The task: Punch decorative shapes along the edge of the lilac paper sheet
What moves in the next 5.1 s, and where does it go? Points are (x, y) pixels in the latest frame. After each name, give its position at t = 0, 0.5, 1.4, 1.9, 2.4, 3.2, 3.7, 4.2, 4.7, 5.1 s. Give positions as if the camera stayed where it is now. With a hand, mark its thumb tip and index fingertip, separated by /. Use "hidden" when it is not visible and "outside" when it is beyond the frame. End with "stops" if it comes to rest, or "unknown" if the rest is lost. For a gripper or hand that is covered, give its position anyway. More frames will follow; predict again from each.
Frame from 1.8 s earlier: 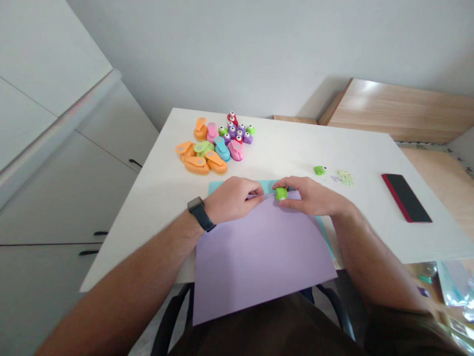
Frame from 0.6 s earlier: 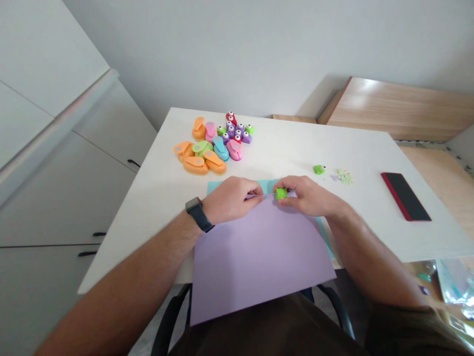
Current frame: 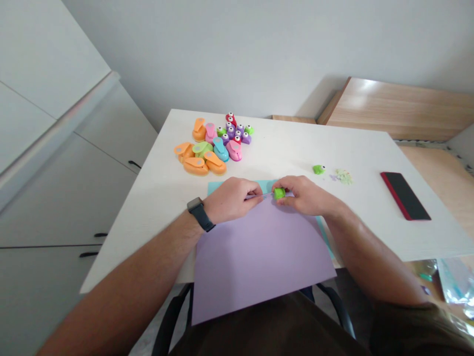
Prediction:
small green frog-eyed paper punch: (279, 194) (279, 194) (279, 195) (280, 194) (284, 189) (295, 174) (309, 165) (340, 161) (338, 164) (337, 166)
left hand: (262, 198)/(261, 201) (263, 198)/(261, 201) (286, 208)/(279, 194) (286, 208)/(282, 193) (273, 201)/(271, 188) (271, 200)/(271, 194) stops
right hand: (279, 201)/(274, 196) (279, 201)/(274, 196) (281, 201)/(274, 197) (280, 202)/(274, 196) (284, 199)/(277, 190) (297, 175)/(290, 177) (312, 160)/(305, 169) (339, 155)/(338, 165) (336, 159)/(336, 169) (333, 161)/(336, 169)

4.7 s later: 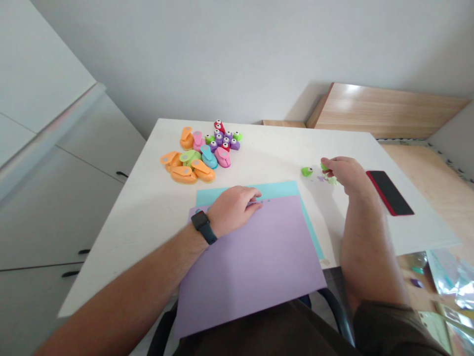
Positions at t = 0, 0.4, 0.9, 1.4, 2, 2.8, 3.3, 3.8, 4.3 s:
small green frog-eyed paper punch: (324, 166) (324, 168) (326, 163) (313, 169) (310, 168) (305, 159) (305, 157) (306, 157) (303, 154)
small green frog-eyed paper punch: (307, 172) (307, 172) (307, 172) (307, 172) (302, 168) (299, 158) (298, 158) (298, 155) (296, 153)
right hand: (322, 161)/(323, 171) (319, 163)/(323, 171) (318, 164)/(323, 163) (317, 168)/(312, 165) (310, 169)/(305, 166) (303, 164)/(303, 153) (302, 161)/(303, 152) (304, 161)/(307, 151) (299, 156)/(301, 151)

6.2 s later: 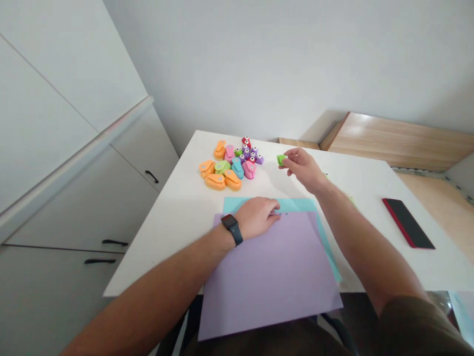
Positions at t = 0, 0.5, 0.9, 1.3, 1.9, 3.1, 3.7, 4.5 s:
small green frog-eyed paper punch: (281, 159) (308, 194) (308, 201) (307, 204) (302, 207) (299, 211) stops
right hand: (282, 160)/(285, 156) (304, 201)/(300, 189) (302, 208)/(295, 199) (303, 213)/(295, 197) (299, 215)/(290, 201) (296, 221)/(288, 210) stops

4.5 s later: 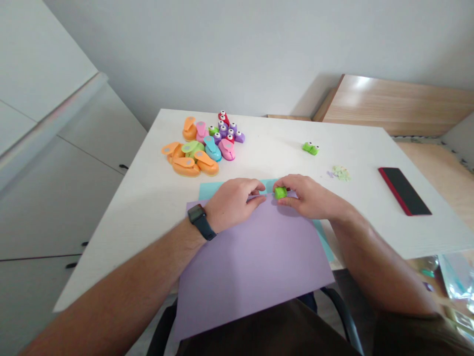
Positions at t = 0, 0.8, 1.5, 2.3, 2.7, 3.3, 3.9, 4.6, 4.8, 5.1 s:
small green frog-eyed paper punch: (281, 192) (277, 194) (277, 193) (289, 180) (297, 171) (326, 165) (326, 169) (330, 161) (323, 162) (331, 160)
left hand: (264, 198)/(264, 192) (282, 208)/(277, 193) (283, 211)/(277, 188) (265, 197)/(268, 189) (266, 199)/(268, 191) stops
right hand: (279, 201)/(274, 194) (277, 201)/(274, 197) (277, 202)/(272, 194) (287, 186)/(282, 180) (298, 169)/(294, 175) (326, 157)/(326, 169) (325, 162)/(327, 171) (329, 155)/(329, 164) (324, 154)/(322, 164) (330, 153)/(330, 161)

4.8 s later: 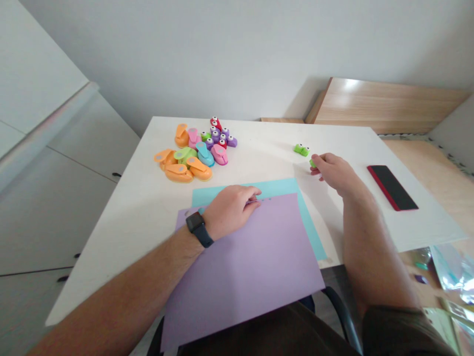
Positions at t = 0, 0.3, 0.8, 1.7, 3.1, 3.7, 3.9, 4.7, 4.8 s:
small green frog-eyed paper punch: (298, 148) (298, 148) (298, 148) (298, 148) (296, 144) (311, 141) (312, 141) (308, 139) (308, 139)
small green frog-eyed paper punch: (313, 163) (321, 161) (313, 158) (311, 154) (301, 145) (317, 140) stops
right hand: (314, 156)/(313, 165) (320, 154)/(320, 162) (307, 160)/(309, 163) (312, 158)/(317, 155) (295, 147)/(297, 143) (311, 143)/(315, 140) (312, 144)/(316, 140) (312, 145)/(321, 137) (314, 146)/(322, 139)

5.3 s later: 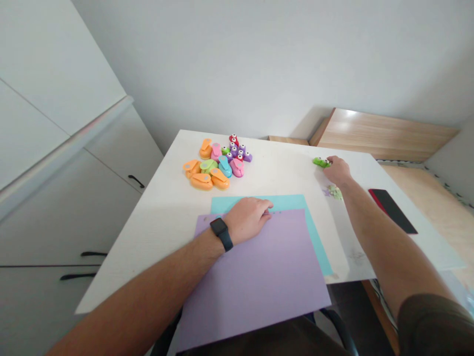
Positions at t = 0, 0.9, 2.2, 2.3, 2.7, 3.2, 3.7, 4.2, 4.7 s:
small purple frog-eyed paper punch: (247, 157) (247, 157) (274, 162) (285, 168) (298, 187) (291, 201) (287, 206) stops

